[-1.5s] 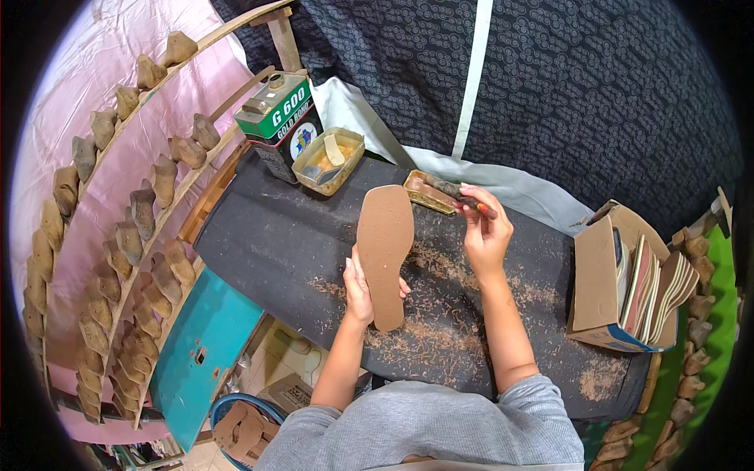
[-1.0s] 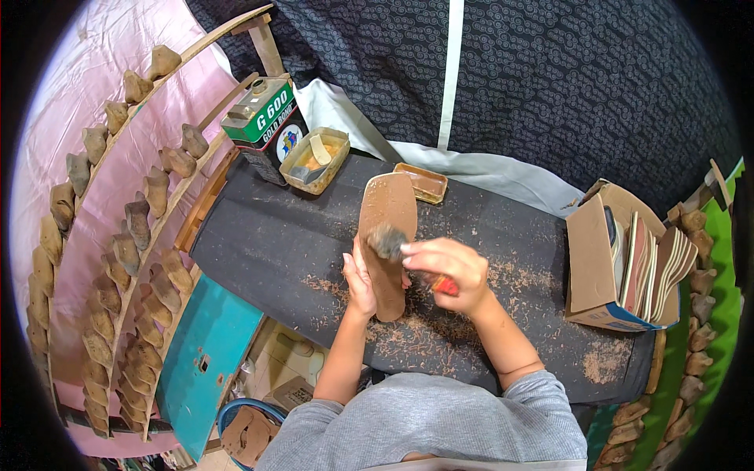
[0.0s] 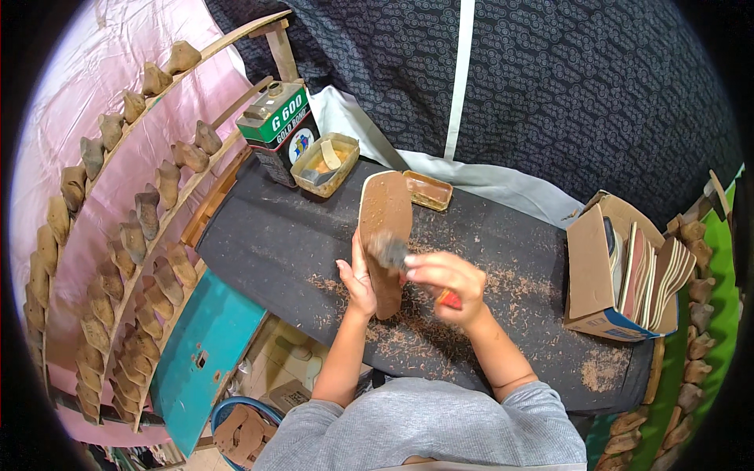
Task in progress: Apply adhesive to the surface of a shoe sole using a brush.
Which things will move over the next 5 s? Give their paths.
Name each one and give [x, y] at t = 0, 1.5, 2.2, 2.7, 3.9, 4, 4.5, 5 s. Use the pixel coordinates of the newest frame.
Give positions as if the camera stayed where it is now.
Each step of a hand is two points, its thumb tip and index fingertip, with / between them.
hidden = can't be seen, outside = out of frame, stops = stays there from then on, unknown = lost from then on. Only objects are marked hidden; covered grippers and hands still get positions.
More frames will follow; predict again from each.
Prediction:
brown shoe sole: [383, 233] [360, 222] [349, 225] [340, 231] [330, 231] [331, 232] [350, 229] [375, 240]
red-handled glue brush: [415, 271] [407, 300] [404, 301] [409, 310] [426, 310] [429, 308] [414, 302] [414, 288]
left hand: [314, 259]/[349, 223] [304, 245]/[342, 207] [316, 232]/[362, 219] [311, 232]/[348, 219] [299, 234]/[339, 219] [300, 236]/[340, 220] [316, 230]/[358, 214] [338, 238]/[373, 224]
right hand: [416, 284]/[412, 271] [406, 316]/[401, 302] [405, 317]/[402, 306] [411, 323]/[406, 313] [427, 321]/[423, 312] [431, 320]/[426, 310] [416, 312]/[412, 303] [412, 297]/[408, 286]

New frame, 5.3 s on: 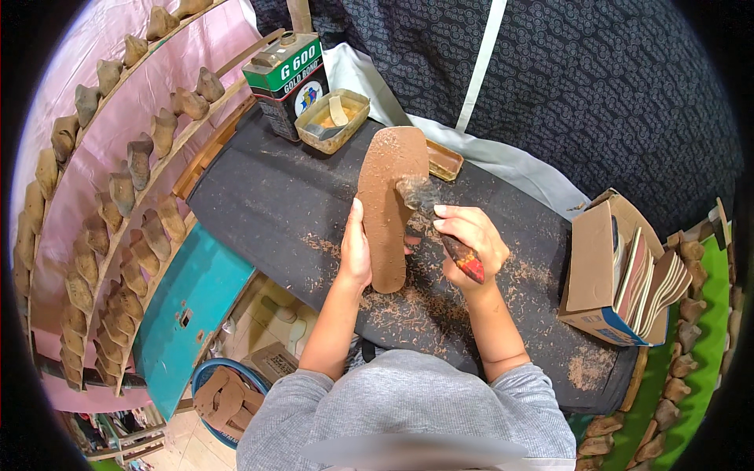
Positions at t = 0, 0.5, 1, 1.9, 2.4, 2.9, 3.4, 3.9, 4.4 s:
brown shoe sole: [385, 207] [388, 206] [373, 198] [368, 206] [382, 210] [385, 210] [376, 211] [369, 204] [369, 203]
red-handled glue brush: [441, 227] [441, 224] [440, 220] [451, 163] [431, 169] [434, 173] [443, 194] [430, 220] [414, 237]
left hand: [354, 199]/[397, 199] [351, 199]/[387, 192] [339, 195]/[375, 189] [336, 207]/[376, 205] [348, 208]/[388, 206] [352, 211]/[379, 202] [342, 209]/[384, 207] [333, 202]/[382, 202] [337, 201]/[370, 188]
right hand: [426, 235]/[439, 218] [431, 238]/[435, 225] [443, 234]/[440, 221] [462, 166]/[458, 153] [439, 186]/[434, 165] [445, 192]/[437, 172] [451, 205]/[445, 188] [430, 231]/[428, 219] [408, 252]/[410, 237]

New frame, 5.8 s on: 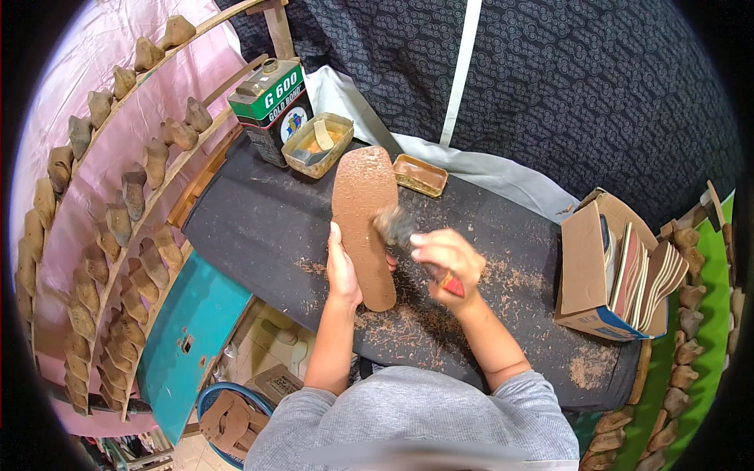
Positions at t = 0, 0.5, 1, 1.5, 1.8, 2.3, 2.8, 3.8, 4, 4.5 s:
brown shoe sole: [364, 226] [353, 218] [343, 214] [337, 212] [333, 212] [330, 219] [360, 241] [390, 274] [403, 301] [354, 394]
red-handled glue brush: [419, 250] [395, 271] [401, 286] [397, 293] [410, 298] [436, 265] [432, 179] [424, 180] stops
left hand: [332, 222]/[378, 222] [311, 220]/[351, 206] [306, 212]/[347, 201] [309, 211]/[343, 205] [302, 211]/[339, 202] [300, 217]/[333, 206] [332, 237]/[371, 237] [381, 287]/[369, 261] [400, 341]/[370, 310] [370, 421]/[355, 411]
right hand: [412, 263]/[415, 253] [392, 291]/[393, 277] [400, 303]/[399, 292] [399, 311]/[396, 301] [407, 310]/[406, 300] [453, 275]/[439, 264] [447, 189]/[441, 177] [406, 253]/[405, 232] [422, 280]/[421, 254] [364, 382]/[359, 353]

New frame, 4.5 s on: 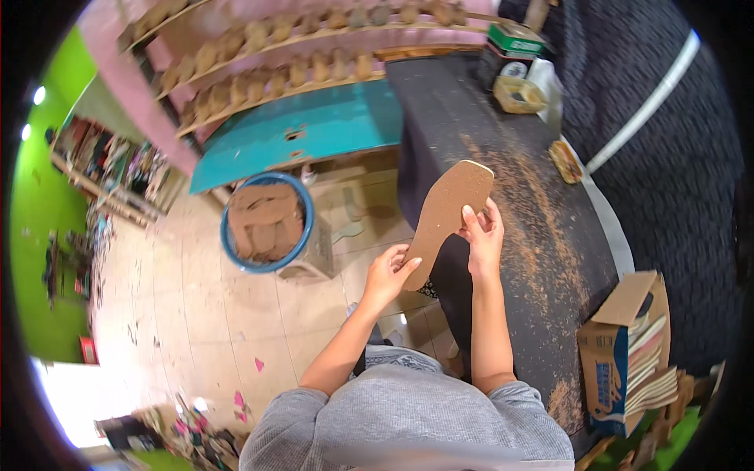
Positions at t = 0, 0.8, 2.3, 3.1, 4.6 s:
brown shoe sole: [442, 219] [266, 226] [255, 237] [236, 229] hidden
left hand: [420, 260]/[412, 248] [247, 253]/[245, 252] [232, 247]/[229, 246] [241, 227]/[239, 225] [592, 307]/[594, 303]
right hand: [467, 207]/[475, 195] [288, 219]/[304, 206] [289, 238]/[292, 231] [287, 237]/[289, 234] [625, 365]/[629, 365]

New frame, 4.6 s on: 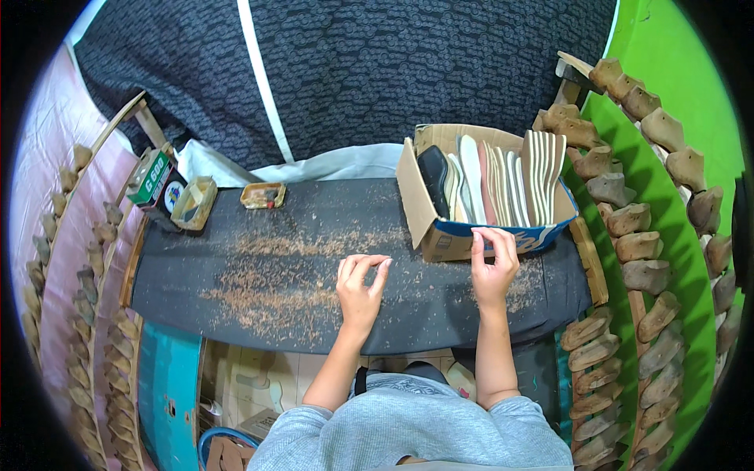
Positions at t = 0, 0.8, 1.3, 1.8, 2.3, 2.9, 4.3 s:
brown shoe sole: hidden hidden [484, 165] [426, 159] [292, 241] [241, 234] [223, 252]
left hand: [386, 263]/[383, 260] [429, 218]/[426, 215] [434, 227]/[431, 224] [396, 236]/[392, 229] [299, 250]/[298, 245] [232, 250]/[236, 247] [218, 254]/[226, 248]
right hand: [477, 235]/[479, 230] [470, 212]/[481, 201] [486, 189]/[494, 187] [451, 199]/[448, 181] [329, 263]/[321, 250] [265, 255]/[260, 244] [279, 207]/[280, 190]

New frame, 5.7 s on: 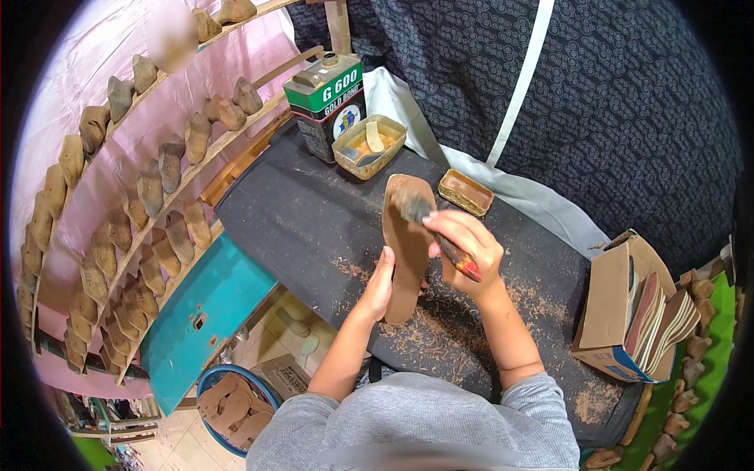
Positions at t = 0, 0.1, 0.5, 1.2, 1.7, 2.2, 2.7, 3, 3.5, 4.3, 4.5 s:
red-handled glue brush: [437, 235] [432, 225] [423, 242] [428, 288] [415, 284] [422, 292] [424, 293] [434, 298] [439, 303] [441, 296] [446, 296]
brown shoe sole: [408, 247] [409, 250] [402, 248] [390, 239] [372, 223] [365, 212] [361, 207] [352, 206] [351, 206] [365, 211] [375, 214]
left hand: [386, 245]/[413, 244] [387, 246]/[413, 246] [376, 242]/[412, 242] [361, 239]/[391, 230] [347, 230]/[382, 216] [340, 221]/[377, 200] [339, 215]/[376, 194] [330, 211]/[367, 187] [325, 210]/[363, 184] [336, 217]/[381, 198] [344, 218]/[390, 203]
right hand: [428, 244]/[427, 222] [425, 238]/[425, 216] [418, 256]/[416, 234] [420, 295]/[415, 274] [416, 299]/[413, 281] [414, 304]/[413, 288] [419, 309]/[419, 292] [423, 313]/[423, 295] [438, 312]/[431, 300] [435, 307]/[434, 293] [441, 305]/[440, 290]

